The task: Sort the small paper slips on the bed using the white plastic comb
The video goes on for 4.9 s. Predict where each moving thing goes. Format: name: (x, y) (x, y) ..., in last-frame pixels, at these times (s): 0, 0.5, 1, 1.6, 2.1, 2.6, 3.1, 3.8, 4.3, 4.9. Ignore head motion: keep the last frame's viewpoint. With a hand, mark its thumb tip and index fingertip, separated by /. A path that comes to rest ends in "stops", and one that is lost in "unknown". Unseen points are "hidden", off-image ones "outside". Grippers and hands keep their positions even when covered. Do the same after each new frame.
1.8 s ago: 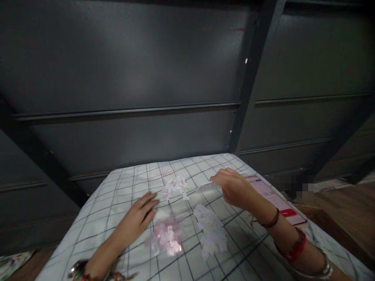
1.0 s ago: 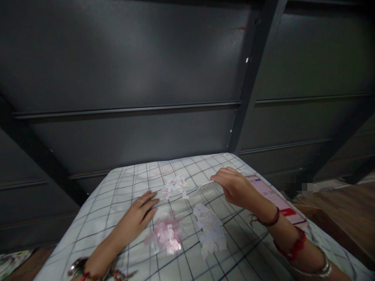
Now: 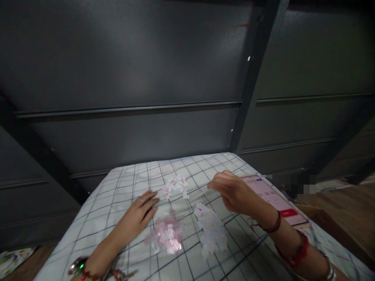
white plastic comb: (202, 194) (196, 194) (199, 189) (199, 191) (204, 193) (202, 196) (214, 216) (226, 248) (236, 243) outside
large pile of white paper slips: (212, 231) (212, 231) (212, 231) (212, 231) (212, 231) (212, 231) (214, 234) (222, 255) (236, 261) outside
left hand: (156, 209)/(160, 201) (157, 208)/(161, 200) (156, 209)/(160, 200) (156, 209)/(160, 200) (156, 208)/(160, 199) (156, 210)/(159, 198) (157, 215)/(163, 204) (159, 224)/(166, 216) (168, 244)/(177, 233) (171, 246)/(180, 235)
right hand: (222, 191)/(208, 195) (217, 193)/(201, 194) (220, 186)/(206, 187) (219, 183)/(205, 184) (222, 180)/(210, 186) (218, 184)/(210, 190) (237, 204)/(230, 213) (256, 238)/(233, 245) (266, 236)/(246, 243) outside

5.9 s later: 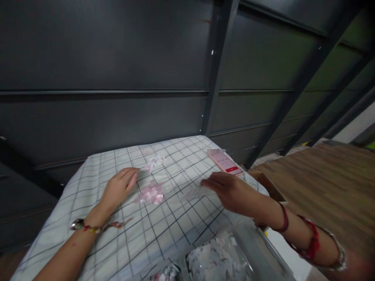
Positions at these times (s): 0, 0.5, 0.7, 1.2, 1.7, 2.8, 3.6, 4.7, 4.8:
white plastic comb: (195, 192) (174, 174) (177, 169) (164, 173) (149, 173) (158, 175) (116, 241) (119, 243) (108, 237)
pile of shiny pink slips: (151, 194) (151, 194) (151, 194) (151, 194) (151, 194) (153, 211) (133, 250) outside outside
left hand: (137, 176)/(141, 174) (131, 177)/(132, 176) (128, 179)/(129, 176) (125, 180)/(127, 177) (127, 184)/(126, 181) (106, 202)/(113, 190) (99, 217)/(107, 203) (96, 219)/(103, 205) (96, 220)/(103, 205)
right hand: (216, 187)/(199, 188) (190, 171)/(179, 170) (189, 165)/(181, 165) (177, 168)/(171, 168) (159, 171)/(154, 172) (171, 172)/(166, 174) (143, 230)/(131, 238) (142, 236)/(128, 239) (133, 227)/(124, 232)

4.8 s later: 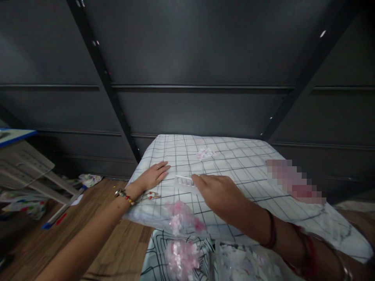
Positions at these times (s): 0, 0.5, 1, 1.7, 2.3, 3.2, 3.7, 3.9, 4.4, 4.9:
white plastic comb: (186, 184) (184, 214) (207, 208) (213, 215) (226, 147) (232, 145) (229, 148) (227, 151) (223, 150) (222, 150)
pile of shiny pink slips: (183, 219) (185, 229) (189, 259) (189, 259) hidden hidden hidden hidden hidden hidden
mixed pile of white and pink slips: (204, 155) (204, 155) (204, 155) (204, 155) (204, 155) (210, 150) (211, 149) (211, 149) stops
left hand: (167, 174)/(170, 167) (167, 173)/(170, 167) (168, 173)/(171, 167) (169, 174)/(172, 168) (195, 159)/(194, 154) stops
right hand: (203, 186)/(195, 187) (200, 206)/(197, 213) (237, 214)/(217, 211) (246, 215)/(223, 210) (240, 145)/(231, 142) (247, 143)/(237, 142) (245, 146)/(235, 145) (244, 147)/(233, 148) (234, 147)/(226, 148) (233, 146)/(225, 148)

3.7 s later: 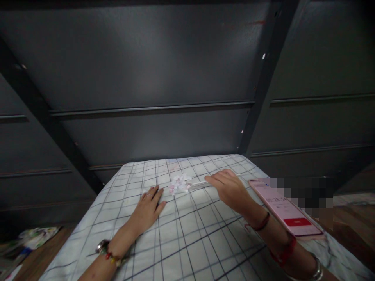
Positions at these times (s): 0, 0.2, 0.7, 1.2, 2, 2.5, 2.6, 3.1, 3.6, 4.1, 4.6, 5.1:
white plastic comb: (198, 186) (195, 191) (188, 193) (187, 193) (187, 196) (190, 197) (191, 198) (191, 201) (195, 199) (192, 195) (194, 193) (197, 194)
right hand: (217, 181)/(205, 181) (216, 183)/(203, 186) (201, 189)/(193, 188) (200, 187)/(193, 189) (203, 188)/(194, 191) (208, 188)/(195, 192) (209, 188)/(196, 193) (209, 190)/(197, 195) (217, 189)/(206, 195) (212, 189)/(200, 193) (214, 188)/(201, 191) (218, 188)/(206, 194)

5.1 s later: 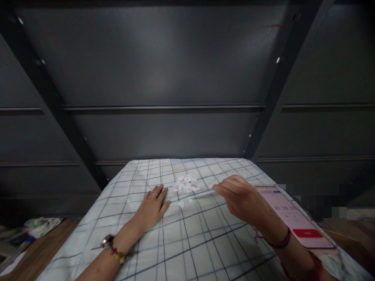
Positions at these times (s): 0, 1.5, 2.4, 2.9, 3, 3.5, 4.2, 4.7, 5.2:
white plastic comb: (204, 195) (203, 195) (214, 199) (211, 182) (214, 179) (200, 191) (196, 195) (202, 193) (197, 193)
small cluster of white slips: (186, 203) (186, 203) (201, 207) (204, 204) stops
right hand: (227, 191)/(214, 196) (224, 190)/(211, 192) (224, 185)/(219, 191) (229, 179)/(220, 178) (229, 179)/(219, 178) (222, 187)/(209, 189) (218, 190)/(205, 191) (223, 190)/(210, 193) (221, 191)/(207, 192)

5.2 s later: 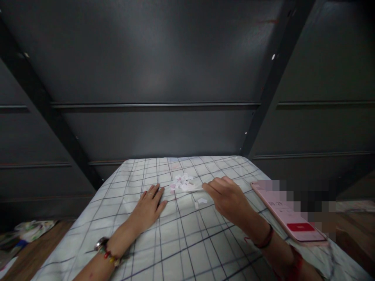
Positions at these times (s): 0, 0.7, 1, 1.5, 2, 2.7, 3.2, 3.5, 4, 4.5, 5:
white plastic comb: (194, 192) (189, 193) (186, 197) (189, 197) (192, 198) (202, 197) (209, 201) (209, 185) (201, 184) (202, 186) (200, 192)
small cluster of white slips: (200, 203) (200, 203) (200, 203) (200, 203) (200, 203) (198, 211) (201, 215) stops
single pink slip: hidden (174, 189) (173, 192) (170, 205) (167, 213) stops
right hand: (218, 189)/(204, 191) (204, 190)/(194, 190) (201, 192)/(193, 195) (208, 191)/(197, 195) (214, 189)/(201, 194) (226, 190)/(214, 196) (225, 186)/(220, 196) (227, 177)/(220, 181) (221, 180)/(208, 180) (223, 181)/(211, 183) (220, 185)/(211, 191)

